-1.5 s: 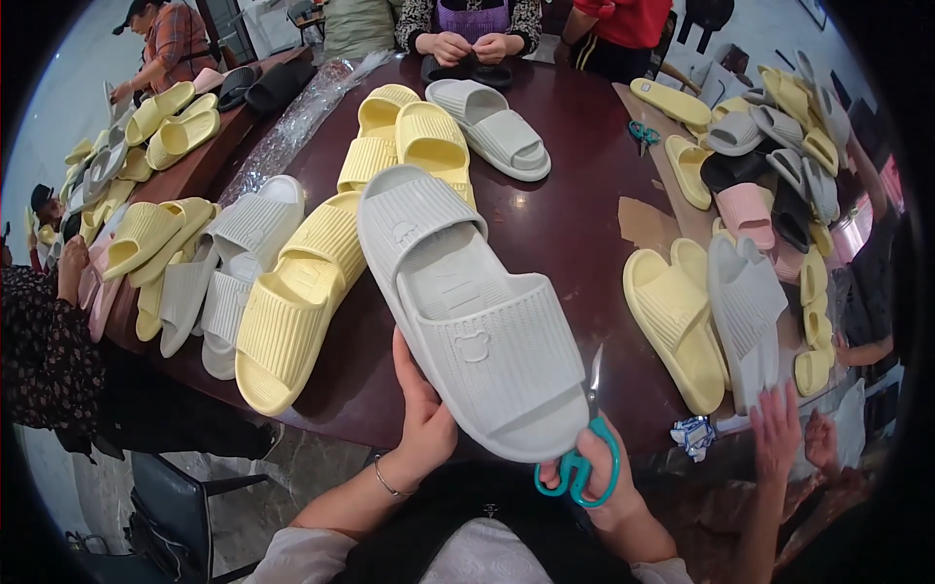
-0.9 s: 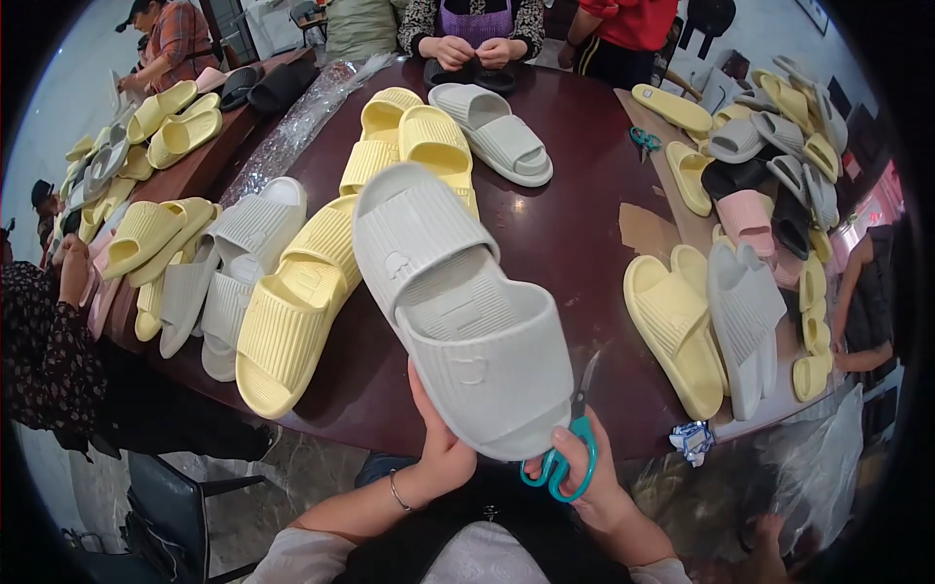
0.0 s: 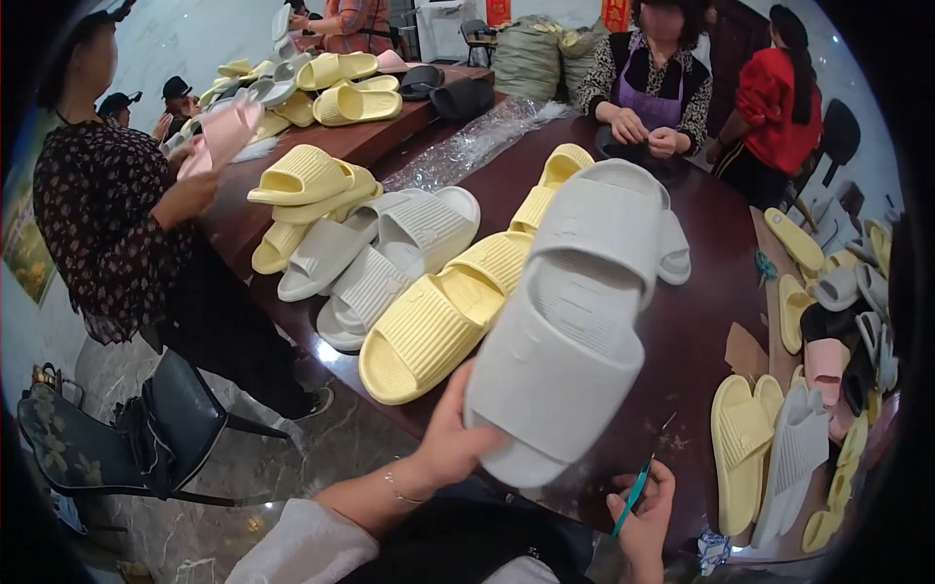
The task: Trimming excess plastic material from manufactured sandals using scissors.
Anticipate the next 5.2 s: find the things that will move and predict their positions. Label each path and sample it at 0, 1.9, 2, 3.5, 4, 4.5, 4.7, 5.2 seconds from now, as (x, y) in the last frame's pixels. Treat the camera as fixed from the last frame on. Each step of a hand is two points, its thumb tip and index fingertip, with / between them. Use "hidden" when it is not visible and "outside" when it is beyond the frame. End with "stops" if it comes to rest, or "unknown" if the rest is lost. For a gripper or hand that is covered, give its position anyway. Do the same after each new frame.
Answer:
teal-handled scissors: (640, 482) (743, 506) (750, 505) (758, 467) (717, 457) (675, 484) (672, 470) (728, 454)
nested pair of grey sandals: (574, 318) (412, 219) stops
grey ribbed sandal: (789, 467) (789, 467) (789, 467) (623, 417) (613, 411) stops
grey ribbed sandal: (812, 445) (812, 445) (812, 445) (724, 445) (676, 458) stops
left hand: (508, 436)/(494, 356) (591, 498)/(621, 490) (595, 506)/(625, 499) (650, 467)/(688, 442) (655, 430)/(653, 428) (652, 421)/(648, 421) (641, 409)/(637, 413) (350, 436)/(379, 422)
right hand: (611, 497)/(647, 462) (720, 514)/(756, 496) (728, 514)/(763, 496) (744, 487)/(773, 467) (699, 477)/(727, 456) (663, 501)/(696, 468) (655, 495)/(689, 463) (711, 463)/(742, 438)

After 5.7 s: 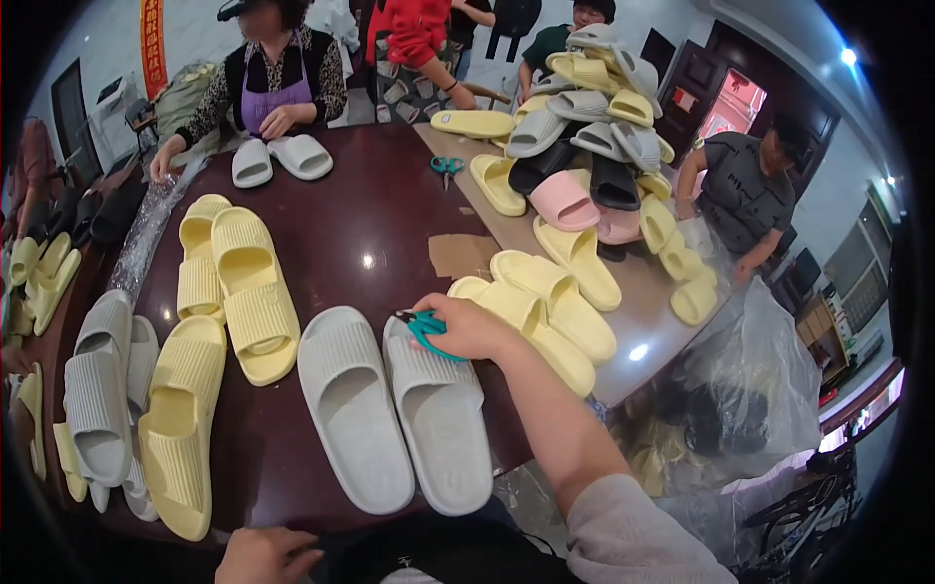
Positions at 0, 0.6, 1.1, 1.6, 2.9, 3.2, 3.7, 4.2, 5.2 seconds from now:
teal-handled scissors: (424, 326) (524, 322) (445, 353) (503, 392) (502, 418) (544, 414) (576, 379) (527, 408) (490, 355)
grey ribbed sandal: (355, 409) (354, 412) (344, 424) (266, 371) (400, 399) (409, 400) (292, 301) (295, 298) (337, 293)
grey ribbed sandal: (438, 409) (457, 401) (434, 439) (365, 336) (436, 484) (445, 476) (435, 386) (399, 386) (385, 333)
left hand: (316, 543)/(308, 534) (326, 412)/(306, 359) (402, 437)/(390, 390) (291, 355)/(332, 320) (400, 457)/(410, 411) (360, 425)/(352, 365) (319, 363)/(296, 333) (344, 381)/(312, 330) (318, 371)/(290, 343)
right hand: (419, 340)/(424, 310) (508, 347)/(509, 301) (443, 371)/(449, 335) (480, 396)/(503, 346) (495, 439)/(496, 401) (530, 440)/(528, 396) (548, 407)/(559, 370) (500, 425)/(515, 387) (457, 358)/(482, 337)

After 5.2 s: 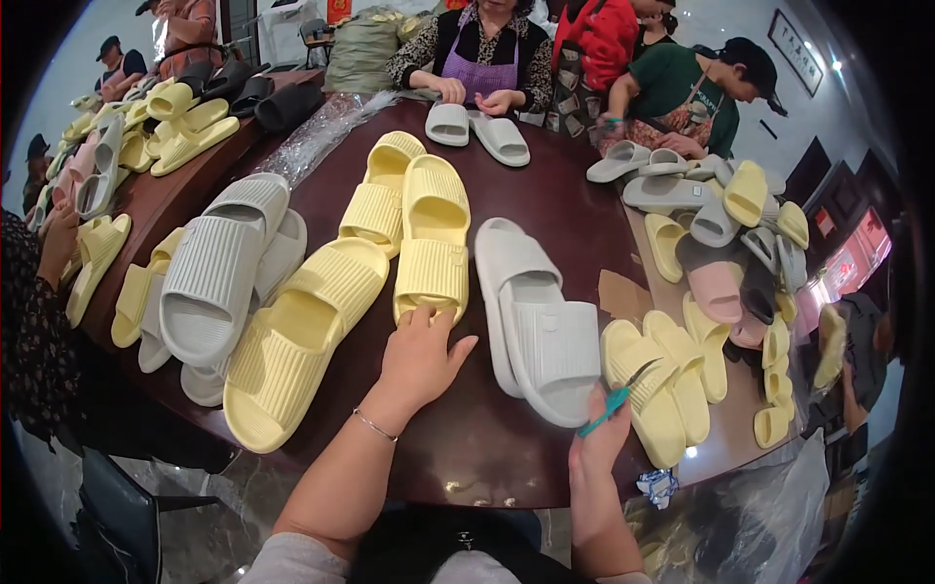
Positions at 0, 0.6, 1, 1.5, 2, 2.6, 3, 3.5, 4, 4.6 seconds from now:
teal-handled scissors: (615, 400) (531, 273) (498, 266) (639, 379) (562, 368) (643, 439) (623, 430) (652, 413) (611, 381) (621, 395)
grey ribbed sandal: (511, 285) (482, 201) (463, 196) stops
grey ribbed sandal: (551, 343) (490, 244) (462, 238) (457, 229) stops
yellow ribbed sandal: (643, 391) (643, 391) (643, 391) (643, 391) (549, 388) (492, 389) (497, 396) (488, 394) stops
yellow ribbed sandal: (679, 374) (679, 374) (679, 374) (679, 374) (679, 374) (679, 374) (679, 374) (679, 374) (605, 387) (572, 410)
nested pair of yellow sandals: (432, 241) (417, 211) (393, 200) stops
left hand: (466, 348)/(449, 310) (441, 313)/(424, 278) (410, 290)/(387, 257) (441, 312)/(436, 283) (521, 429)/(540, 415) (552, 411)/(566, 394) (556, 407)/(567, 402) (311, 438)/(320, 419) (323, 501)/(320, 491) (525, 417)/(549, 358)
right hand: (590, 391)/(613, 380) (520, 280)/(538, 261) (482, 267)/(491, 257) (620, 384)/(643, 359) (550, 383)/(573, 353) (634, 452)/(663, 414) (615, 447)/(643, 412) (635, 423)/(664, 394) (593, 386)/(620, 365) (610, 394)/(635, 378)

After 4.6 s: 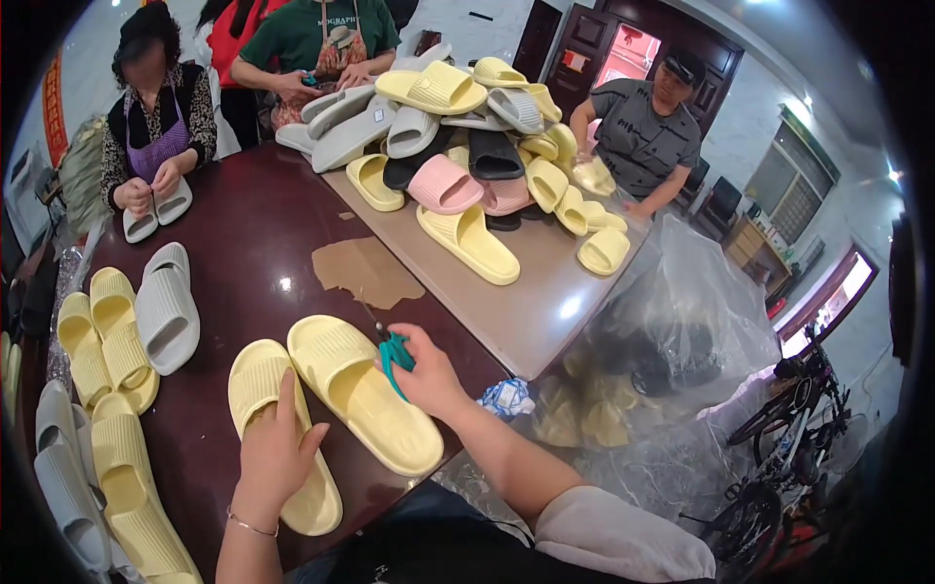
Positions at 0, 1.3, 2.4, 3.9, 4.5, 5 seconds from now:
teal-handled scissors: (392, 350) (363, 357) (485, 320) (388, 465) (386, 427) hidden
yellow ribbed sandal: (282, 434) (286, 470) (229, 372) (228, 368) (231, 366) (137, 303)
yellow ribbed sandal: (365, 394) (371, 457) (355, 353) (261, 453) (259, 455) (199, 362)
left hand: (316, 436)/(286, 377) (233, 387)/(239, 380) (170, 393)/(161, 363) (187, 406)/(206, 368) (214, 406)/(209, 359) (208, 465)/(139, 447)
right hand: (379, 358)/(394, 326) (353, 367)/(353, 342) (461, 331)/(471, 292) (378, 476)/(362, 452) (360, 460)/(360, 401) (236, 342)/(216, 327)

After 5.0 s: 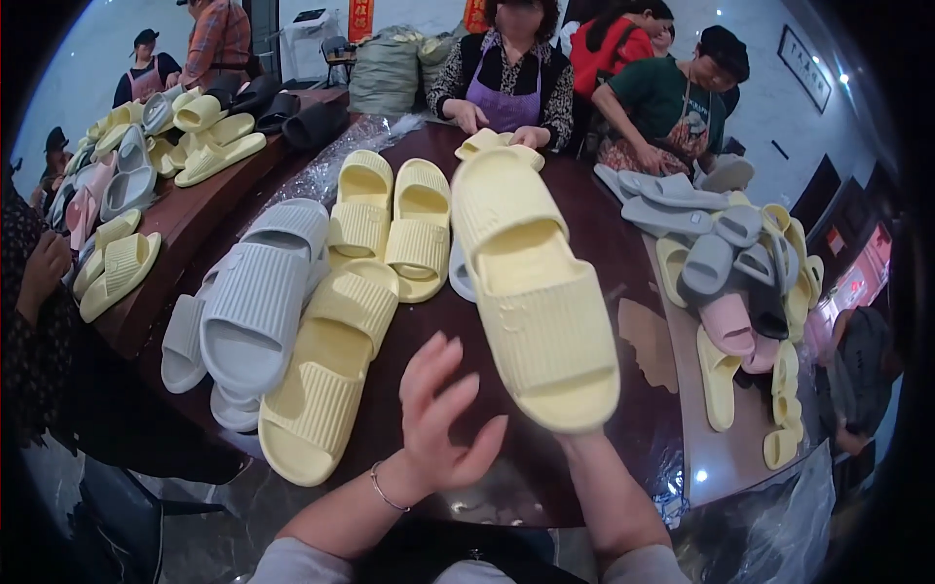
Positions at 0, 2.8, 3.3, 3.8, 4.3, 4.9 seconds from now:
teal-handled scissors: hidden (527, 473) (523, 479) (565, 485) (726, 343) (723, 341)
yellow ribbed sandal: (511, 234) (378, 176) stops
yellow ribbed sandal: (548, 328) (379, 219) stops
right hand: (578, 335)/(555, 306) (509, 481)/(520, 438) (506, 493)/(519, 451) (551, 501)/(566, 457) (720, 356)/(736, 335) (719, 353)/(735, 334)

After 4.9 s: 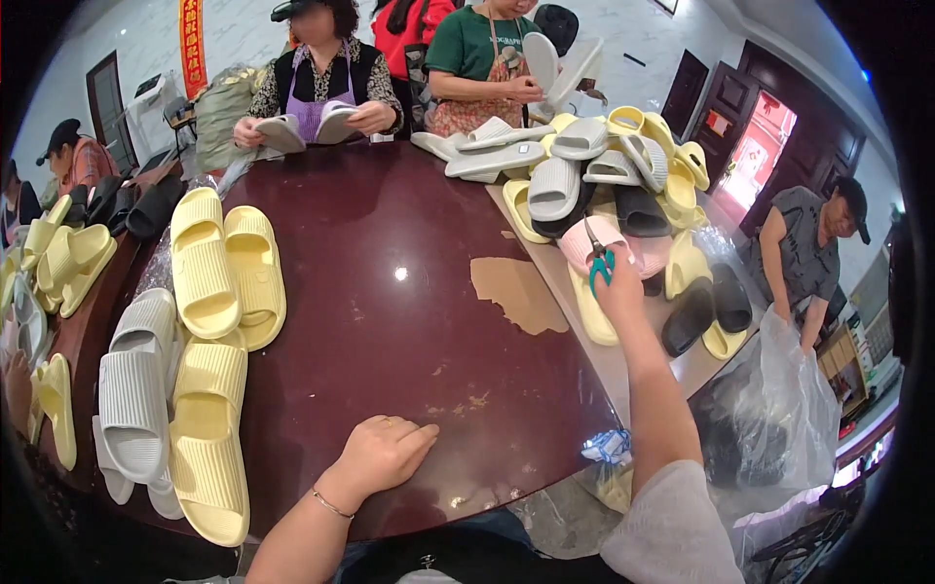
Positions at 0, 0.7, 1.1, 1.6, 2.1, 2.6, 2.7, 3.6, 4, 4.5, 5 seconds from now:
teal-handled scissors: (599, 260) (531, 399) (596, 348) (612, 308) (606, 299) (665, 276) (674, 270) (460, 444) (477, 428) (487, 438) (490, 413)
pink ribbed sandal: (592, 245) (530, 280) (530, 280) (530, 280) (530, 280) (568, 203) (564, 204) (332, 430) (339, 428) (299, 445) (312, 440)
pink ribbed sandal: (647, 254) (647, 254) (631, 281) (631, 276) (634, 275) (619, 187) (642, 196) (337, 360) (358, 360) stops
nested pair of yellow sandals: (209, 435) (209, 435) (209, 435) (209, 435) (209, 435) (209, 435) (209, 435) (165, 438) (160, 425) stops
left hand: (430, 441)/(432, 433) (424, 425)/(428, 412) (433, 435)/(438, 424) (437, 446)/(440, 434) (447, 455)/(453, 439) (449, 450)/(454, 431) (446, 442)/(449, 421) (239, 428)/(214, 400) (257, 414)/(242, 384) (389, 435)/(371, 427) (433, 421)/(427, 412)
right hand: (599, 273)/(609, 248) (525, 403)/(543, 365) (588, 337)/(606, 330) (596, 295)/(614, 290) (590, 280)/(601, 286) (650, 259)/(661, 254) (662, 246)/(676, 242) (439, 444)/(447, 413) (458, 440)/(465, 400) (471, 460)/(473, 415) (472, 430)/(488, 389)

